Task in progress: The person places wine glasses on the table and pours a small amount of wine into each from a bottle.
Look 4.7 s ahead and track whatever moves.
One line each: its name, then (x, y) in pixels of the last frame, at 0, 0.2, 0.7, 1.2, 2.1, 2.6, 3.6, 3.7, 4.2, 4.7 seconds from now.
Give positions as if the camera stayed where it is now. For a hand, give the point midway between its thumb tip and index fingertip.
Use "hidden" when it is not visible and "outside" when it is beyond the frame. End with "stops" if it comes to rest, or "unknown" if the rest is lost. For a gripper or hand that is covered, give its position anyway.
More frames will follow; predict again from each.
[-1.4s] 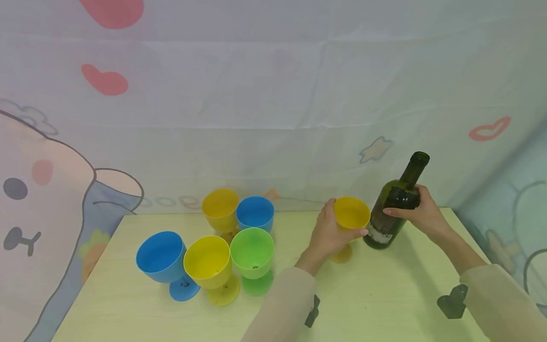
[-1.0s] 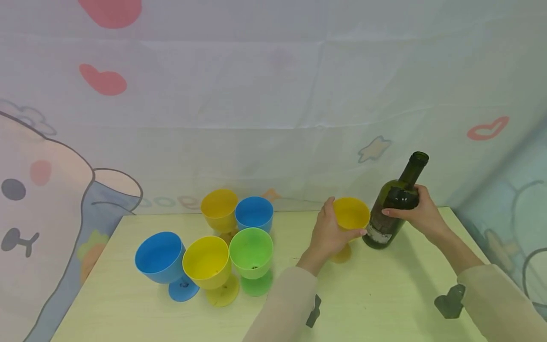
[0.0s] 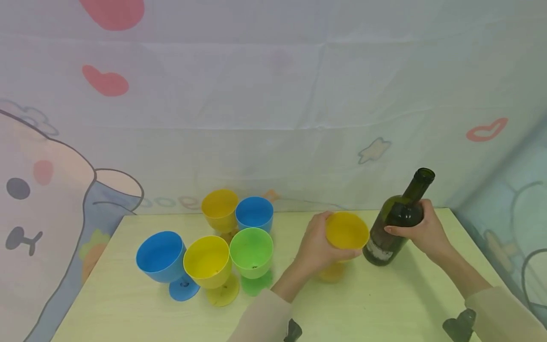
yellow plastic goblet: (344, 240) (341, 244) (336, 250) (337, 251) (336, 256) stops
dark green wine bottle: (397, 219) (399, 225) (402, 237) (413, 243) (423, 253) (434, 258) (438, 254) (439, 254) (442, 252) (446, 250)
left hand: (340, 228) (337, 231) (333, 236) (334, 238) (333, 243) stops
right hand: (390, 213) (390, 219) (391, 228) (395, 234) (402, 245) (403, 250) (405, 247) (404, 247) (405, 245) (407, 243)

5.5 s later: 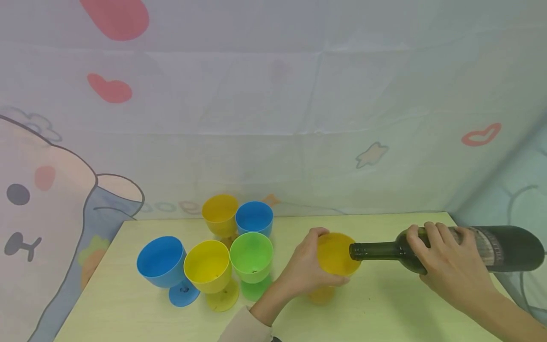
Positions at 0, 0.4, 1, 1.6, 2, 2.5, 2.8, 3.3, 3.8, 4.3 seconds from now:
dark green wine bottle: (450, 250) (451, 248) (451, 248) (451, 248) (451, 248) (451, 248) (451, 248) (451, 248) (446, 256) (437, 266)
right hand: (408, 243) (410, 242) (408, 243) (408, 242) (408, 242) (409, 242) (409, 241) (408, 242) (408, 247) (404, 259)

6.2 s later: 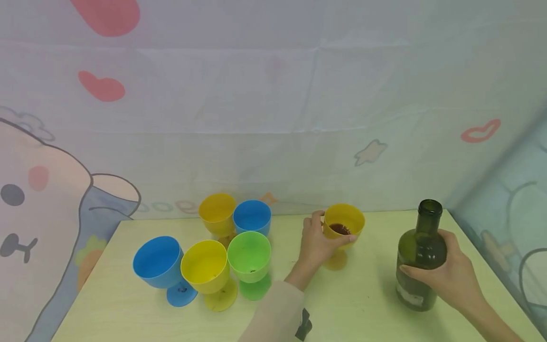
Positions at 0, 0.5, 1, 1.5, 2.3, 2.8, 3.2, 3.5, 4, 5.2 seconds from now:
dark green wine bottle: (421, 257) (421, 261) (430, 264) (439, 268) stops
green plastic goblet: (250, 262) (250, 262) (250, 262) (250, 262) (250, 262) (250, 262) (253, 262) (255, 263) (261, 264) (277, 262)
left hand: (333, 221) (337, 217) (333, 219) (331, 231) (266, 233) (252, 239) (254, 241) (259, 242) (262, 246) (274, 240)
right hand: (407, 244) (409, 247) (423, 249) (434, 250) (433, 249) (433, 250) (433, 250) (432, 251) stops

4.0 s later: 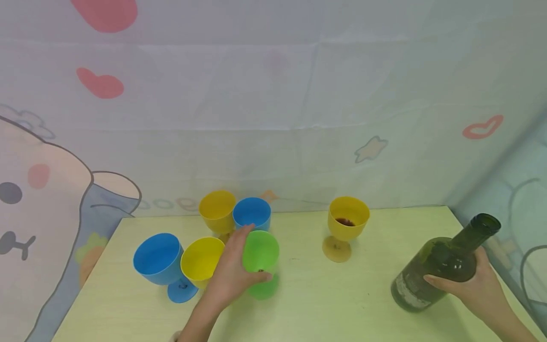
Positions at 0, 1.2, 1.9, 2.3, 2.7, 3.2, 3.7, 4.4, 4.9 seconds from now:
dark green wine bottle: (440, 266) (440, 265) (437, 265) (426, 263) (421, 262) (412, 256) (413, 262) (418, 255) (423, 255)
green plastic goblet: (261, 261) (276, 260) (297, 259) (300, 263) (302, 263) (307, 265) (311, 267) (315, 269) (316, 270)
left hand: (262, 244) (273, 237) (295, 240) (298, 248) (301, 249) (304, 252) (310, 254) (314, 256) (315, 257)
right hand: (433, 250) (433, 253) (426, 249) (414, 253) (408, 252) (400, 255) (392, 254) (385, 250) (389, 247)

